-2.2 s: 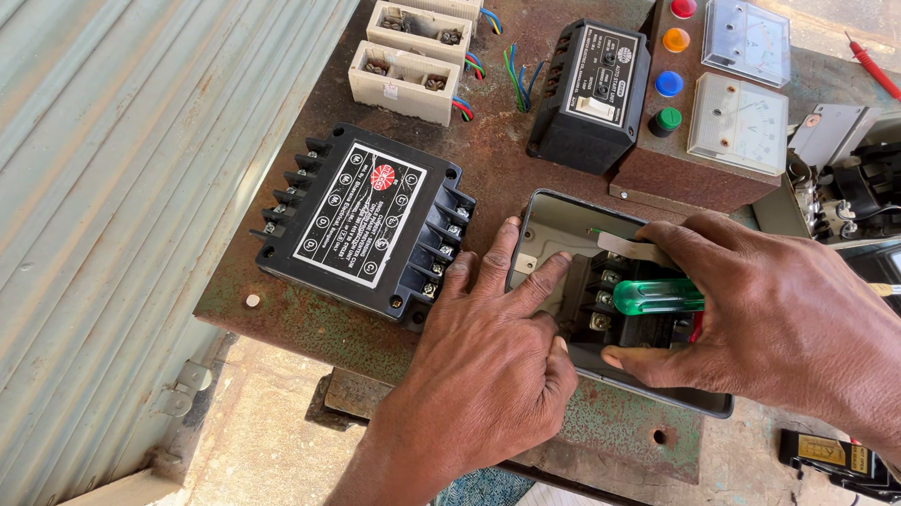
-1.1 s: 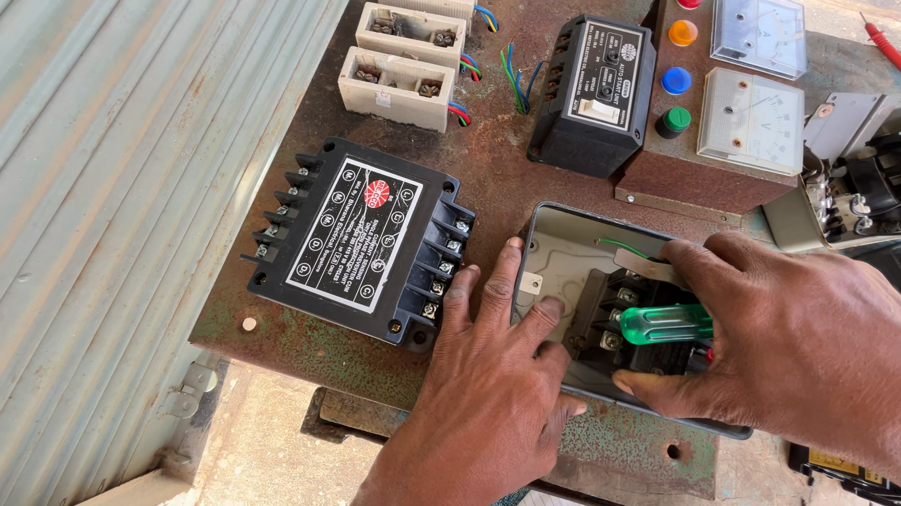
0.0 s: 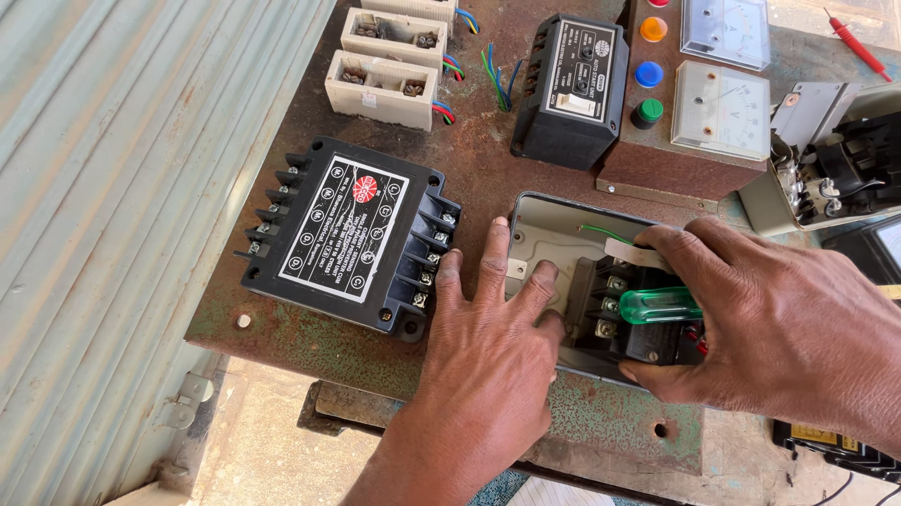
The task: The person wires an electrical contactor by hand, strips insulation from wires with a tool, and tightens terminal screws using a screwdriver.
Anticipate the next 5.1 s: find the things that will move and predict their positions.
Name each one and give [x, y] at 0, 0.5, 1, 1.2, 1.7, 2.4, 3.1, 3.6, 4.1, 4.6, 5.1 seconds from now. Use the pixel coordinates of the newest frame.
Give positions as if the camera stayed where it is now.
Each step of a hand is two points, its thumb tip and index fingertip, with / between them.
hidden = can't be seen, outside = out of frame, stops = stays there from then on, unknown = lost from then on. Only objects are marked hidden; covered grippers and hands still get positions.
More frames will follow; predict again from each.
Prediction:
green-handled screwdriver: [657, 305] outside outside outside outside outside outside [820, 296] [773, 264] [784, 286] [783, 347]
black contactor block: [636, 312] [679, 327] [701, 319] [701, 315] [698, 321] [718, 311] hidden hidden [743, 308] [668, 310] [683, 307]
bunch of red and black wires: [698, 339] [698, 339] [698, 339] [698, 339] [698, 339] [698, 339] [708, 321] [748, 283] [716, 298] [706, 308] [706, 321]
left hand: [536, 387]/[544, 340] [650, 397]/[695, 262] [652, 380]/[700, 246] [655, 379]/[698, 248] [654, 388]/[705, 255] [707, 397]/[718, 285] [709, 342]/[714, 317] [747, 289]/[760, 264] [771, 248]/[792, 178] [665, 384]/[672, 246] [679, 378]/[686, 239]
right hand: [646, 381]/[661, 241] outside outside outside outside outside outside [774, 314]/[768, 275] [728, 276]/[734, 274] [734, 296]/[736, 287] [760, 366]/[752, 322]

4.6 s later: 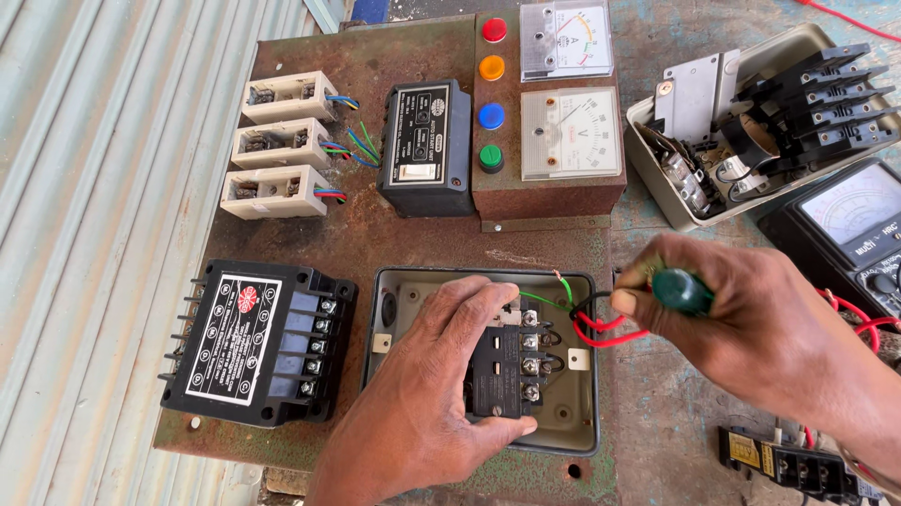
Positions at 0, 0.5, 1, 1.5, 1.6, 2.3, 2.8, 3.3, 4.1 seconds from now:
green-handled screwdriver: [679, 291] [684, 360] [692, 350] [703, 300] [783, 233] [645, 209] [614, 238] [603, 234] [620, 252]
left hand: [526, 430]/[509, 292] [532, 425]/[510, 287] [539, 429]/[507, 290] [565, 304]/[590, 270] [568, 294]/[591, 267] [564, 309]/[590, 281] [559, 314]/[575, 284] [551, 315]/[558, 294] [559, 323]/[565, 272]
right hand: [623, 313]/[633, 299] [665, 383]/[644, 339] [646, 368]/[655, 343] [631, 341]/[618, 313] [682, 283]/[655, 250] [761, 107]/[607, 249] [660, 198]/[577, 282] [607, 198]/[565, 260] [609, 292]/[582, 244]

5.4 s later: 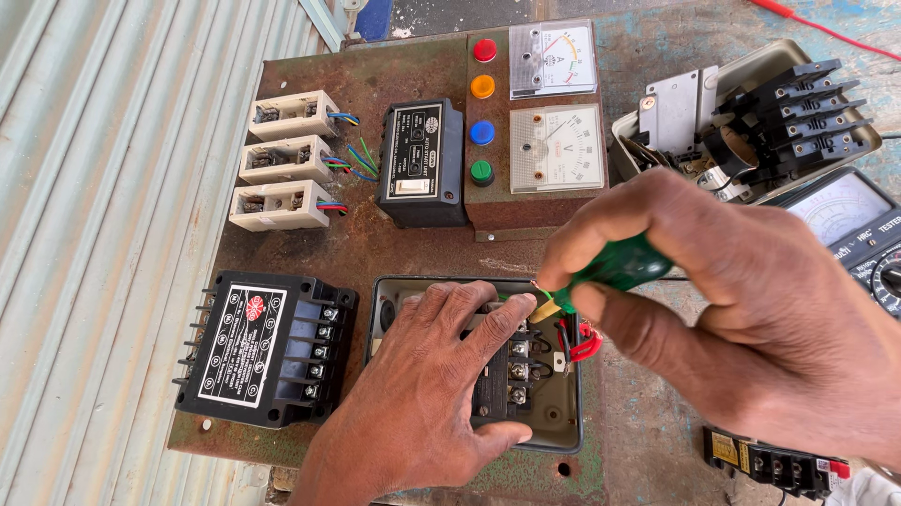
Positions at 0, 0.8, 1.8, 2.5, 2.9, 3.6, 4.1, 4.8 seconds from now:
green-handled screwdriver: [602, 273] [607, 288] [585, 296] [585, 297] [583, 295] [582, 291] [586, 295] [589, 285]
left hand: [518, 438]/[520, 295] [530, 438]/[524, 299] [523, 438]/[537, 287] [522, 438]/[539, 291] [526, 438]/[536, 293] [529, 441]/[537, 287] [539, 443]/[530, 292] [534, 428]/[517, 301]
right hand: [584, 306]/[562, 266] [610, 320]/[582, 291] [571, 337]/[582, 247] [582, 344]/[569, 236] [585, 349]/[563, 230] [581, 342]/[566, 226] [575, 345]/[558, 228] [591, 338]/[580, 218]

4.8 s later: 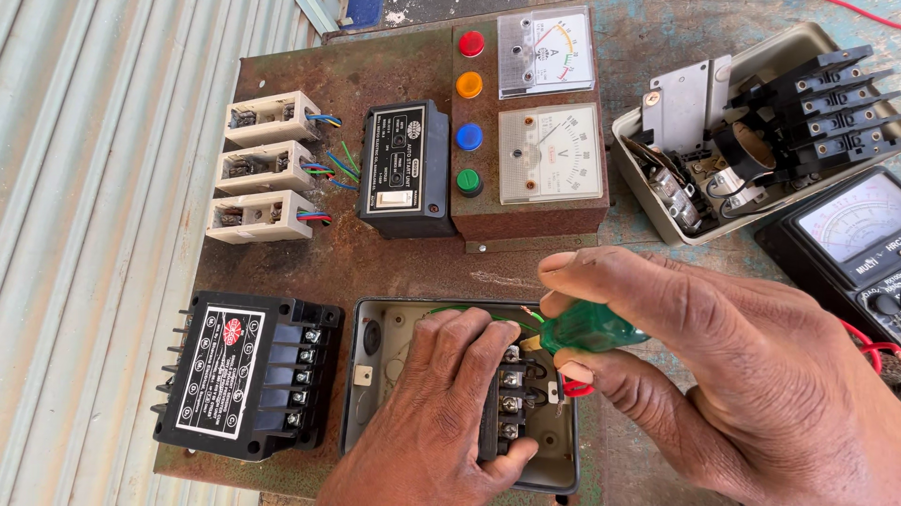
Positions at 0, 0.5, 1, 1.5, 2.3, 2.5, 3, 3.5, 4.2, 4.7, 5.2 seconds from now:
green-handled screwdriver: [580, 329] [575, 313] [570, 337] [582, 321] [571, 339] [586, 344] [592, 326] [585, 344] [554, 384] [645, 345] [633, 327]
black contactor block: [496, 399] [491, 397] [490, 398] [490, 399] [488, 402] [488, 403] [488, 404] [487, 406] [480, 411] [483, 409] [487, 403]
left hand: [526, 456]/[508, 324] [524, 457]/[515, 323] [526, 454]/[508, 323] [526, 460]/[509, 323] [498, 461]/[509, 319] [497, 462]/[508, 319] [496, 462]/[512, 323] [497, 461]/[507, 322] [494, 466]/[511, 337] [492, 468]/[508, 336] [497, 462]/[520, 331]
right hand: [583, 385]/[570, 255] [584, 361]/[572, 243] [554, 373]/[566, 264] [569, 362]/[569, 246] [574, 380]/[558, 270] [544, 372]/[588, 277] [574, 357]/[600, 251] [581, 379]/[580, 277] [545, 418]/[558, 337] [634, 383]/[700, 265] [615, 362]/[664, 251]

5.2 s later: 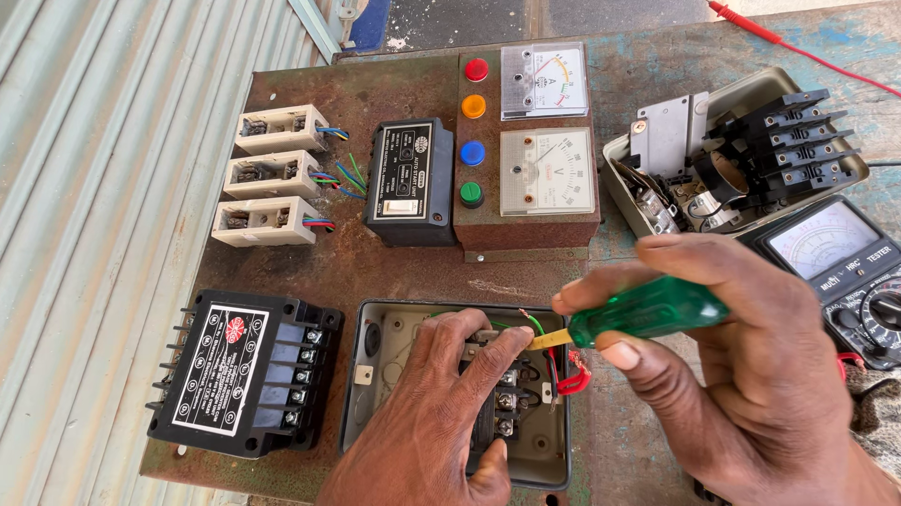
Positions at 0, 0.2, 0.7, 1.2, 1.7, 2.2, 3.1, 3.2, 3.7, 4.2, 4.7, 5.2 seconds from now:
green-handled screwdriver: [629, 315] [608, 318] [595, 330] [592, 336] [589, 304] [606, 309] [670, 349] [678, 347] [650, 296] [586, 293] [567, 309] [583, 308]
left hand: [496, 455]/[520, 329] [495, 456]/[520, 329] [496, 454]/[520, 330] [492, 459]/[517, 330] [493, 454]/[515, 323] [493, 453]/[516, 318] [495, 455]/[519, 332] [491, 454]/[515, 331] [482, 448]/[506, 331] [529, 350]/[529, 311] [527, 355]/[548, 305] [527, 349]/[542, 311]
right hand: [612, 349]/[657, 247] [593, 352]/[624, 258] [603, 368]/[595, 286] [601, 369]/[601, 293] [594, 345]/[585, 236] [587, 348]/[608, 235] [653, 372]/[679, 282] [665, 368]/[699, 279] [645, 321]/[660, 227] [585, 323]/[585, 249] [569, 344]/[554, 266] [547, 344]/[600, 257]

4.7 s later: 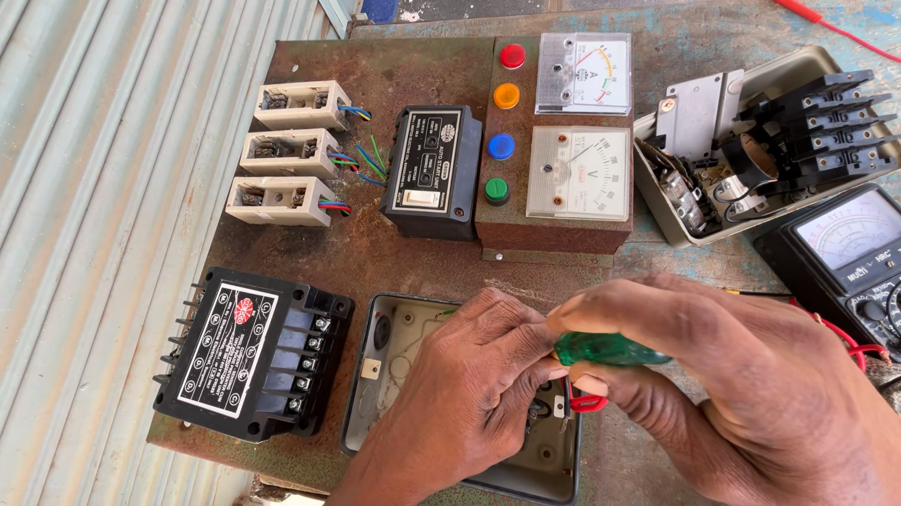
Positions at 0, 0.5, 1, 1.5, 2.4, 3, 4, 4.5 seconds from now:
green-handled screwdriver: [598, 349] [616, 348] [606, 350] [614, 351] [598, 393] [644, 386] [617, 358] [615, 346]
left hand: [545, 379]/[572, 330] [545, 371]/[565, 335] [535, 374]/[565, 335] [534, 370]/[562, 339] [542, 386]/[563, 356] [554, 387]/[569, 355] [555, 375]/[563, 344] [553, 388]/[559, 331]
right hand: [597, 385]/[588, 302] [572, 380]/[641, 297] [572, 379]/[627, 303] [596, 395]/[605, 296] [592, 435]/[587, 343] [632, 410]/[645, 330] [619, 413]/[610, 297] [607, 391]/[604, 271]

